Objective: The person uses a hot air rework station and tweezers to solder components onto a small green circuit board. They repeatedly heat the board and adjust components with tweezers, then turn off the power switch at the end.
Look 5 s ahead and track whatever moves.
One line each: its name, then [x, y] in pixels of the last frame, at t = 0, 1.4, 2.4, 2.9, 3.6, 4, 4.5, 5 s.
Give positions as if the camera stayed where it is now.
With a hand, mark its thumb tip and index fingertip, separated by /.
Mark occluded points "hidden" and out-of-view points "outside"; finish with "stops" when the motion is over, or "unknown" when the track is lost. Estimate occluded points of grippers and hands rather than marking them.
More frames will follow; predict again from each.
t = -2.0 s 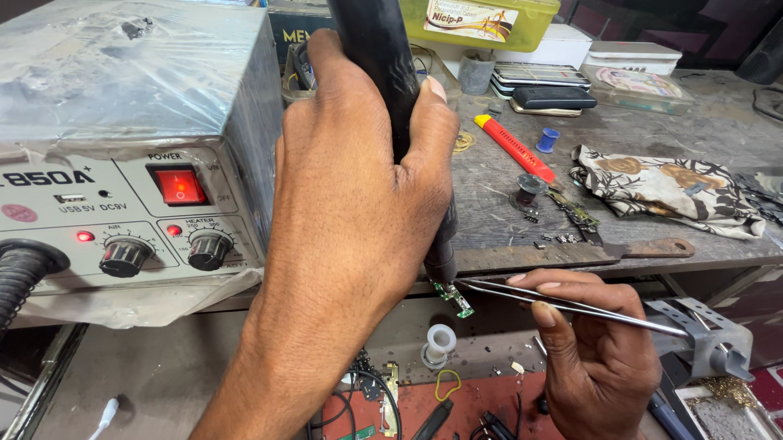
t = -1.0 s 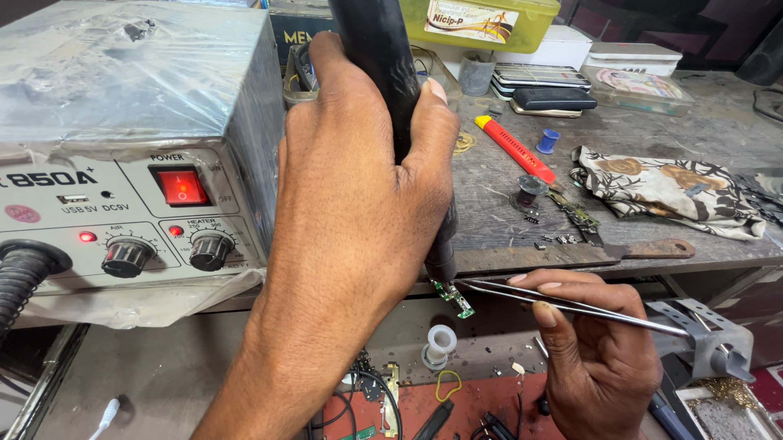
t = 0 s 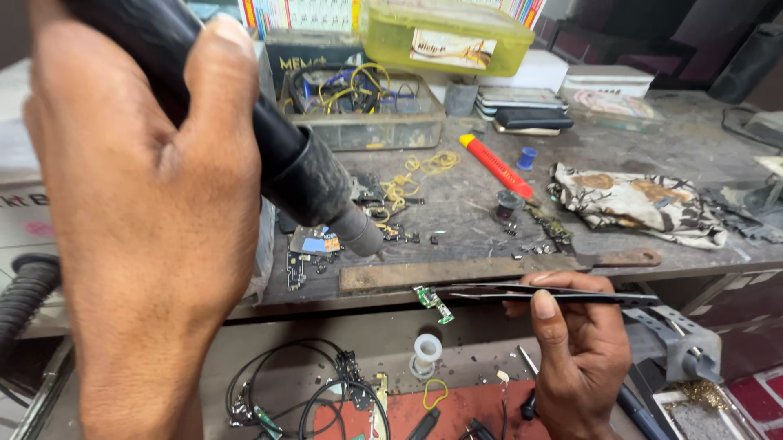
black hot air gun handpiece: [251, 128] [80, 361] outside outside outside outside outside outside
metal tweezers: [547, 293] [480, 293] [297, 324] [303, 281] [230, 187] [225, 175] stops
left hand: [219, 44]/[178, 80] outside/[71, 332] outside outside outside outside outside outside
right hand: [543, 298]/[545, 282] [464, 296]/[463, 282] [301, 323]/[285, 322] [287, 281]/[272, 268] [189, 210]/[190, 135] stops

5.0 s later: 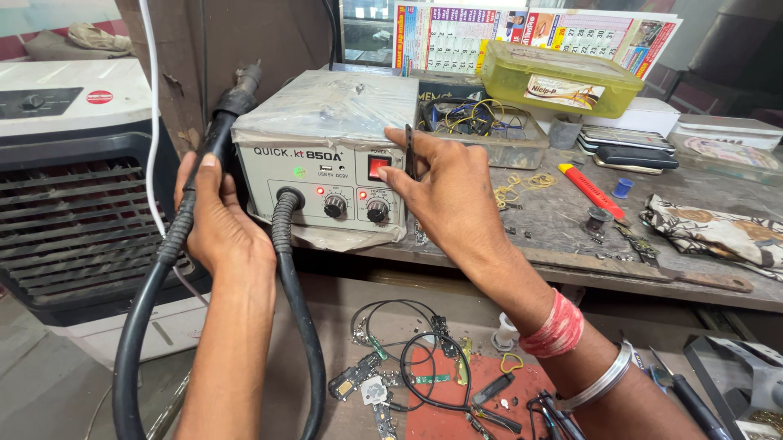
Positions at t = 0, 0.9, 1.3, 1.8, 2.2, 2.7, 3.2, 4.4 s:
black hot air gun handpiece: [223, 125] [233, 128] [250, 139] stops
metal tweezers: [410, 159] [410, 163] [428, 174] [618, 224] [627, 257] [622, 285] [619, 278] [624, 299]
left hand: [210, 163]/[190, 154] [197, 202]/[203, 185] [220, 255]/[194, 238] [443, 299]/[418, 264] [514, 290]/[512, 249] [508, 281]/[512, 259] [495, 276]/[510, 261] [499, 265]/[496, 253]
right hand: [383, 175]/[395, 132] [383, 178]/[398, 131] [397, 175]/[399, 126] [609, 204]/[592, 204] [621, 250]/[604, 255] [616, 294]/[616, 278] [623, 275]/[632, 274] [632, 289]/[623, 293]

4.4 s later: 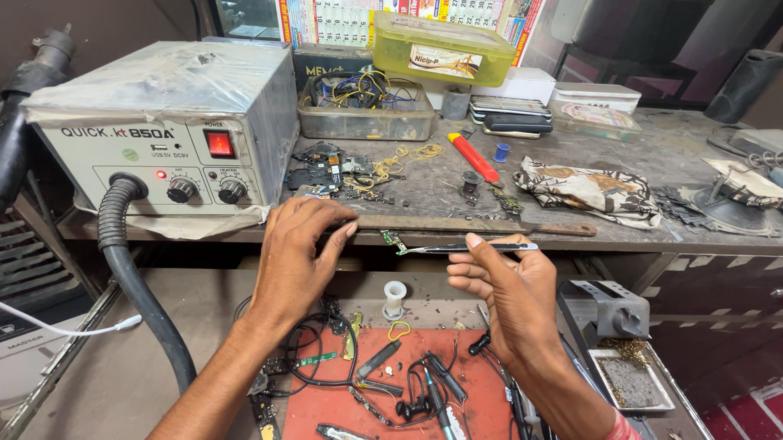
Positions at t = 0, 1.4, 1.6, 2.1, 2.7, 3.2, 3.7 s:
metal tweezers: [471, 248] [457, 251] [457, 257] [468, 266] [479, 276] stops
small green circuit board: [394, 241] [390, 243] [388, 247] [397, 255] [402, 272] [401, 290] [404, 293]
left hand: [353, 229]/[350, 218] [352, 227]/[346, 210] [353, 224]/[347, 208] [353, 228]/[350, 219] [367, 247]/[378, 241] [383, 273]/[391, 274] [380, 284]/[385, 280]
right hand: [474, 238]/[473, 243] [459, 243]/[460, 250] [461, 248]/[460, 255] [473, 258]/[474, 263] [480, 270]/[483, 274] [479, 281]/[487, 285] [489, 273]/[493, 279]

